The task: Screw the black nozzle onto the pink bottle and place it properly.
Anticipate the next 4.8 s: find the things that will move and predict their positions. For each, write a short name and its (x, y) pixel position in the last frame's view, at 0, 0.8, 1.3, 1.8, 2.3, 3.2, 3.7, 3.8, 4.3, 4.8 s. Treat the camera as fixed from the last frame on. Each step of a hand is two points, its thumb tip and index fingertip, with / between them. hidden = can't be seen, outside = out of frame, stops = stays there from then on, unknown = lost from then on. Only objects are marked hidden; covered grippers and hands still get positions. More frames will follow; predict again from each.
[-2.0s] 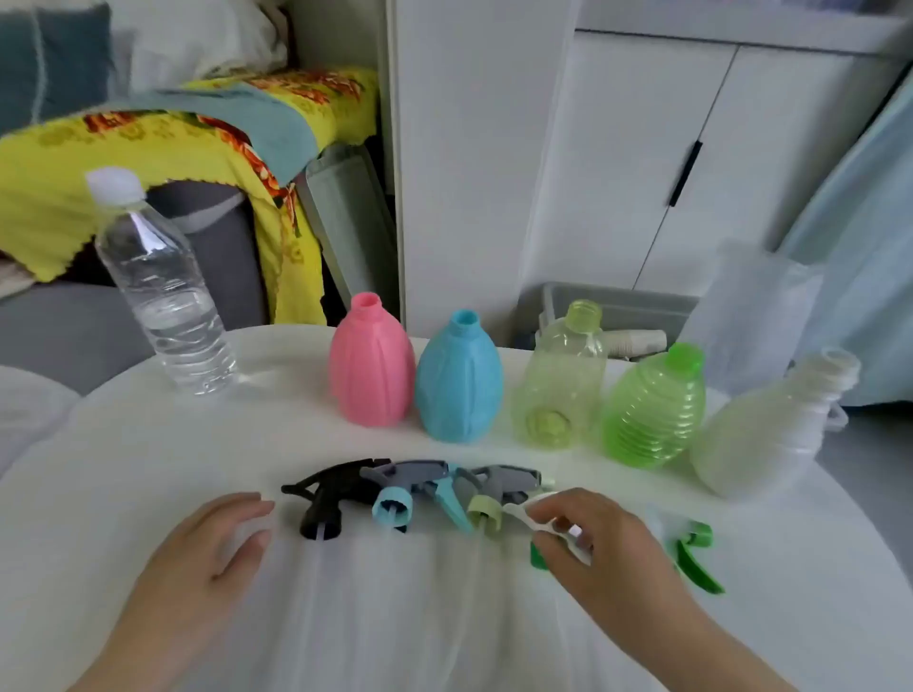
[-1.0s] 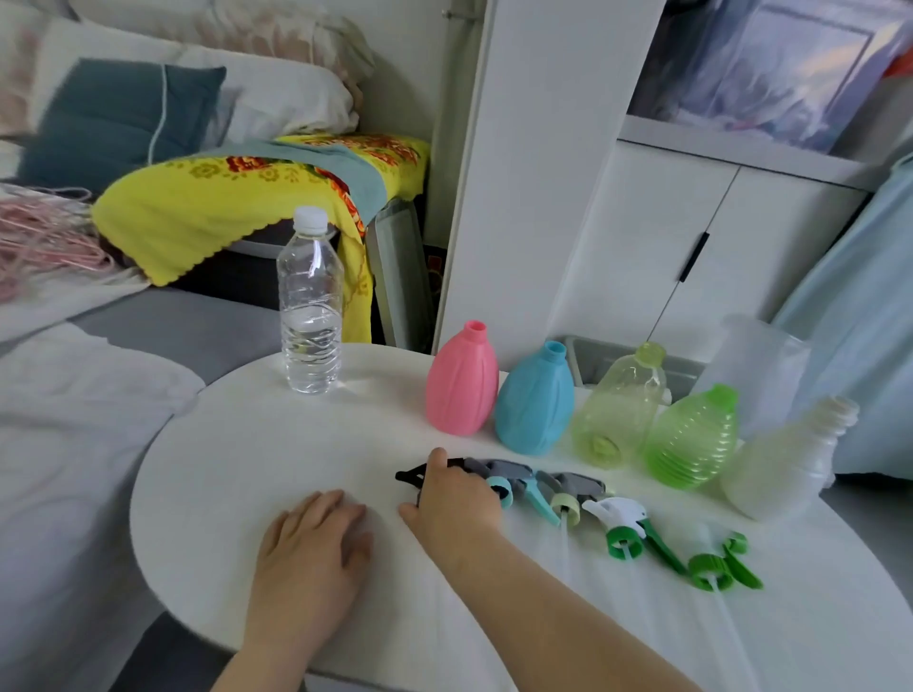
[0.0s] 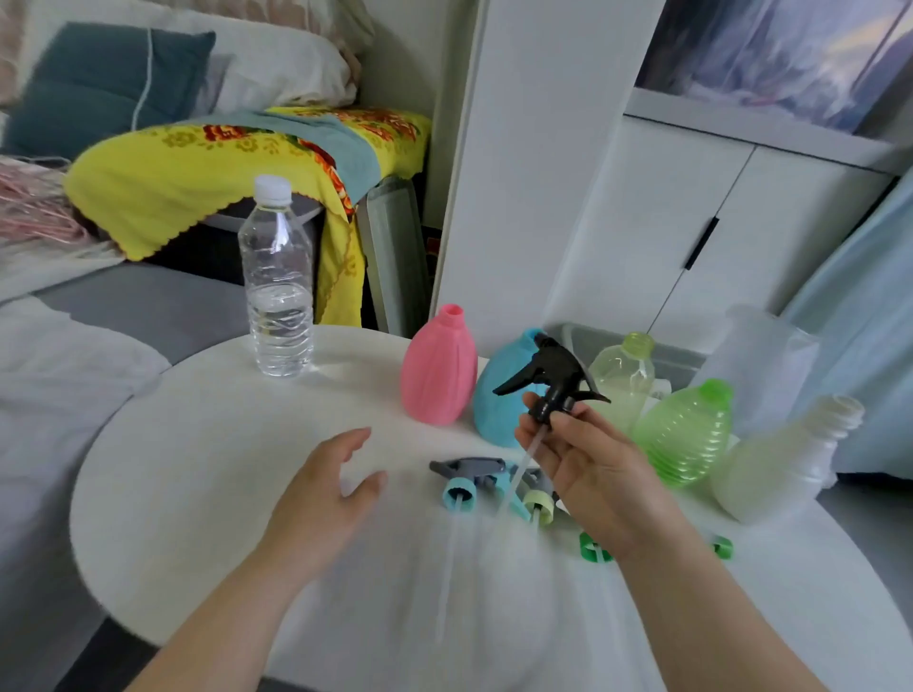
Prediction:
black spray nozzle: (553, 374) (643, 397) (718, 364) (769, 303) (588, 343) (579, 334) (566, 320) (575, 333) (535, 341) (560, 339)
pink bottle: (438, 368) (443, 355) (427, 411) (450, 459) (480, 479) (490, 482) (485, 485) (485, 486) (485, 490) (486, 498)
left hand: (381, 470)/(367, 421) (468, 397)/(401, 328) (447, 489)/(389, 363) (451, 555)/(425, 409) (487, 583)/(464, 423) (517, 579)/(474, 436) (495, 579)/(474, 423) (492, 579)/(473, 422) (492, 575)/(474, 431) (498, 582)/(480, 437)
right hand: (543, 417)/(547, 406) (624, 429)/(626, 415) (705, 392)/(683, 368) (724, 325)/(722, 311) (549, 425)/(543, 371) (514, 394)/(532, 377) (521, 405)/(511, 388) (519, 407)/(506, 374) (506, 409)/(503, 375) (496, 388)/(510, 380)

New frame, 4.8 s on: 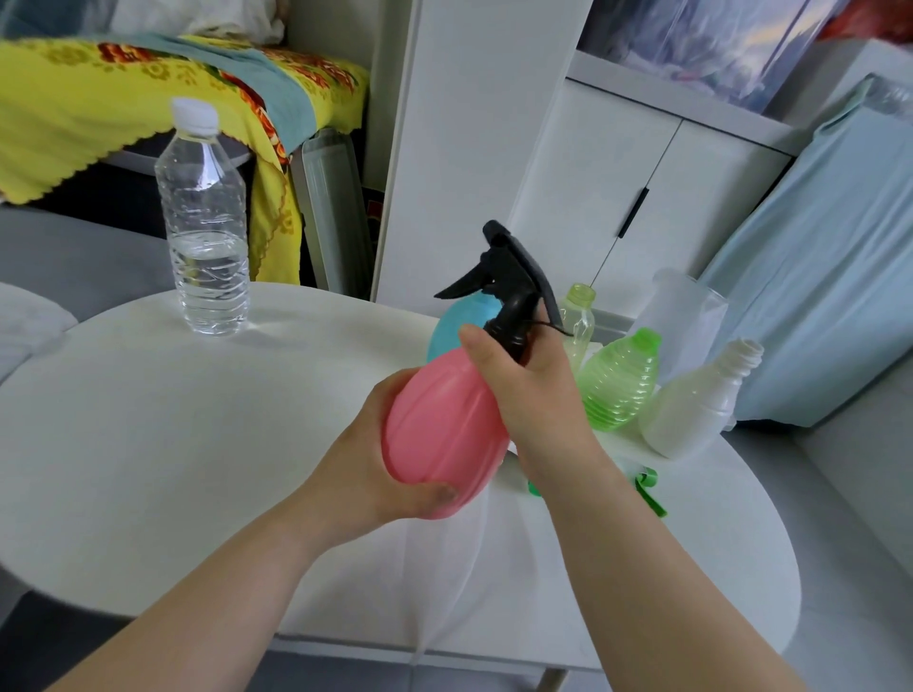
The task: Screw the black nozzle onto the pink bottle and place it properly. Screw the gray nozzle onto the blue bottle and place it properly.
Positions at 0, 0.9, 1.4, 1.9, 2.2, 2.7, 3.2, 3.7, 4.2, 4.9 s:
black spray nozzle: (512, 282) (508, 258) (529, 276) (538, 328) (540, 324) (527, 328) (446, 215) (422, 233) (404, 239) (405, 242)
pink bottle: (445, 431) (442, 413) (441, 419) (448, 440) (435, 430) (435, 448) (412, 364) (391, 337) (381, 339) (385, 330)
left hand: (458, 505)/(437, 375) (449, 495)/(424, 351) (447, 500)/(433, 357) (470, 522)/(443, 366) (450, 496)/(431, 365) (438, 508)/(432, 387) (341, 356)/(334, 328) (347, 417)/(339, 375) stops
right hand: (453, 325)/(466, 317) (467, 340)/(462, 320) (468, 357)/(462, 313) (435, 364)/(437, 367) (433, 329)/(435, 341) (430, 338)/(443, 354) (411, 275)/(424, 273) (391, 253)/(420, 252) (362, 268)/(388, 261) (387, 405)/(425, 414)

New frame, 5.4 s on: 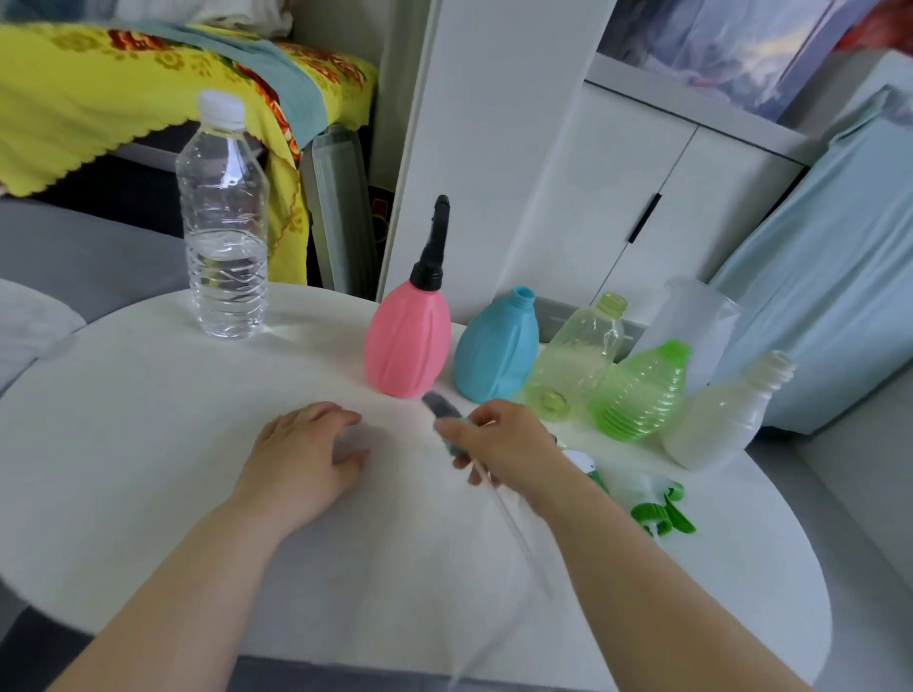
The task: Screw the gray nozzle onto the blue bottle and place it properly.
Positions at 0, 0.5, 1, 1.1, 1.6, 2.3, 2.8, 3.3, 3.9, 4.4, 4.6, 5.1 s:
gray and blue spray nozzle: (447, 417) (672, 441) (699, 447) (704, 449) (704, 454) (730, 379) (669, 280) (507, 332) (517, 346) (519, 348) (512, 343) (494, 366)
blue bottle: (496, 348) (496, 348) (535, 352) (531, 352) (546, 358) (523, 475) (487, 470) stops
left hand: (366, 438)/(361, 396) (474, 472)/(474, 420) (538, 344)/(482, 278) (539, 347)/(482, 278) (541, 368)/(501, 292) (494, 492)/(468, 394) (489, 503)/(471, 401) (504, 513)/(464, 388) (495, 505)/(467, 398) (488, 501)/(466, 397) (488, 498)/(465, 400) (496, 505)/(470, 393)
right hand: (433, 422)/(459, 436) (695, 465)/(666, 451) (711, 474)/(697, 459) (717, 475)/(701, 459) (722, 479)/(697, 465) (729, 407)/(712, 393) (656, 312)/(638, 302) (491, 388)/(490, 362) (464, 389)/(501, 377) (493, 400)/(479, 381) (482, 393)/(480, 378) (456, 399)/(489, 377)

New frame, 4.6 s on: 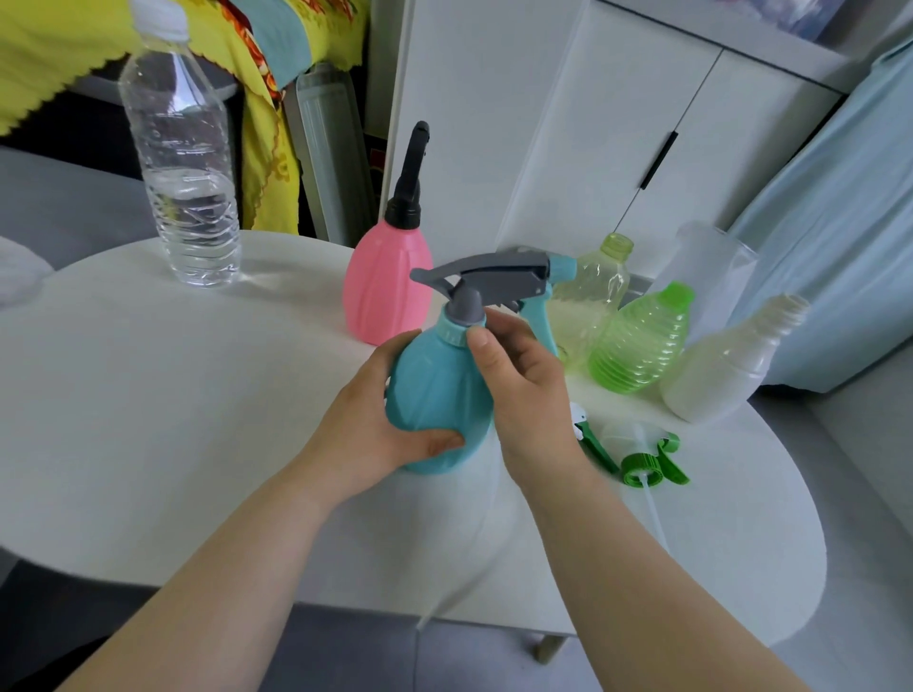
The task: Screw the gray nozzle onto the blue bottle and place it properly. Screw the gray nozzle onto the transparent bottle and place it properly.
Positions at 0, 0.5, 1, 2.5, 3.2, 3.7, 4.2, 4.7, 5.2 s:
gray and blue spray nozzle: (494, 282) (474, 308) (456, 272) (505, 277) (505, 272) (563, 178) (529, 207) stops
blue bottle: (438, 398) (436, 402) (435, 403) (436, 393) (441, 382) (489, 296) (487, 309) stops
gray and pale green spray nozzle: (509, 396) (509, 396) (509, 396) (509, 396) (509, 396) (509, 396) (509, 396) (509, 396) (492, 385)
left hand: (463, 444)/(436, 340) (468, 449)/(442, 333) (458, 449)/(439, 337) (451, 466)/(425, 327) (467, 436)/(408, 347) (431, 422)/(404, 353) (436, 429)/(415, 369) stops
right hand: (456, 334)/(453, 317) (428, 339)/(462, 314) (422, 333)/(458, 305) (437, 336)/(432, 312) (425, 286)/(457, 307) (494, 226)/(509, 209) (479, 250)/(499, 227) (495, 333)/(527, 300) (471, 398)/(511, 381)

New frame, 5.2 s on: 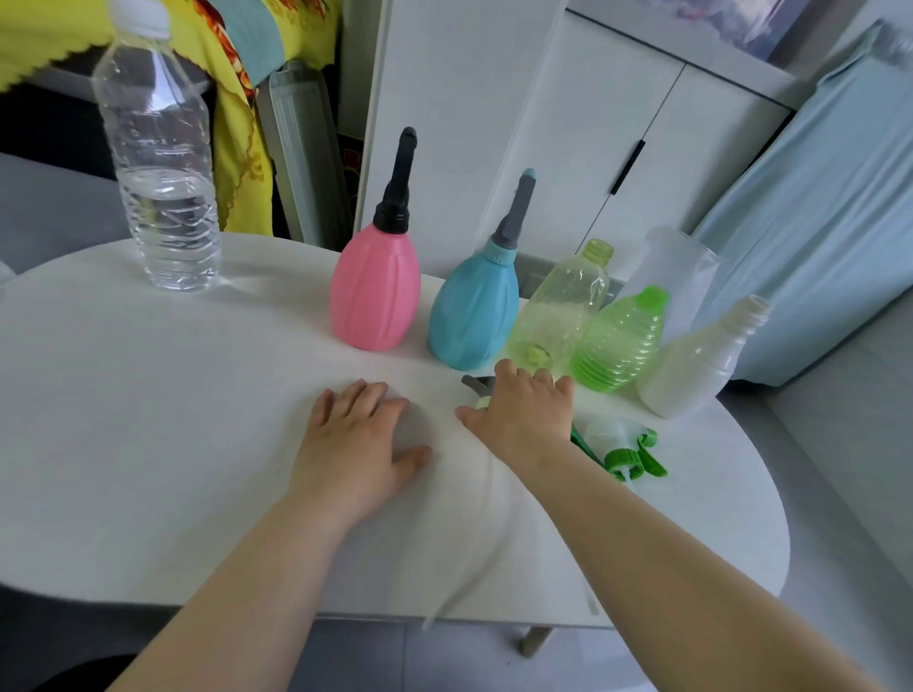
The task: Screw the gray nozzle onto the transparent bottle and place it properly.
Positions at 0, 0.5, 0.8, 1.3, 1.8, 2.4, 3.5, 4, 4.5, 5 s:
gray and pale green spray nozzle: (481, 387) (515, 355) (693, 369) (836, 432) (879, 444) (890, 445) outside (910, 380) (802, 354) (698, 308)
transparent yellow-green bottle: (561, 308) (561, 308) (561, 308) (561, 308) (569, 302) (582, 300) (489, 442) (516, 443) (536, 417) (517, 413)
left hand: (429, 434)/(408, 379) (426, 428)/(406, 373) (413, 440)/(405, 396) (577, 362)/(558, 303) (616, 310)/(543, 243) (615, 313)/(561, 260) (493, 506)/(507, 389) (525, 507)/(534, 389) (566, 453)/(556, 372) (548, 436)/(520, 359)
right hand: (460, 400)/(498, 383) (510, 354)/(514, 345) (655, 389)/(637, 386) (756, 438)/(724, 418) (796, 445)/(758, 423) (795, 442)/(764, 421) (830, 347)/(818, 349) (777, 348)/(778, 350) (607, 361)/(624, 323) (543, 339)/(575, 311)

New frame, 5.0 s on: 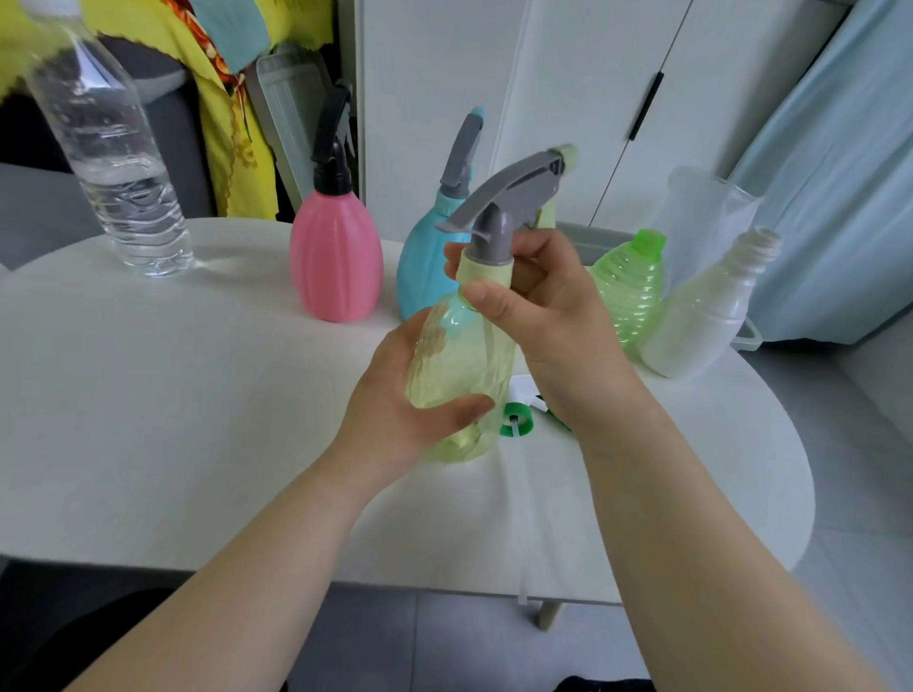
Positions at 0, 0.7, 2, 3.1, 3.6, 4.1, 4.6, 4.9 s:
gray and pale green spray nozzle: (505, 204) (519, 219) (502, 235) (493, 244) (485, 236) (479, 232) (483, 233) (491, 216)
left hand: (491, 398)/(448, 314) (490, 406)/(459, 315) (461, 423)/(450, 337) (463, 424)/(455, 337) (478, 434)/(455, 327) (468, 424)/(456, 339) (478, 427)/(455, 337) (493, 469)/(466, 356)
right hand: (457, 287)/(485, 251) (478, 288)/(476, 249) (456, 294)/(490, 268) (464, 301)/(460, 258) (461, 299)/(443, 267) (448, 311)/(470, 276) (455, 299)/(475, 257) (459, 297)/(484, 286)

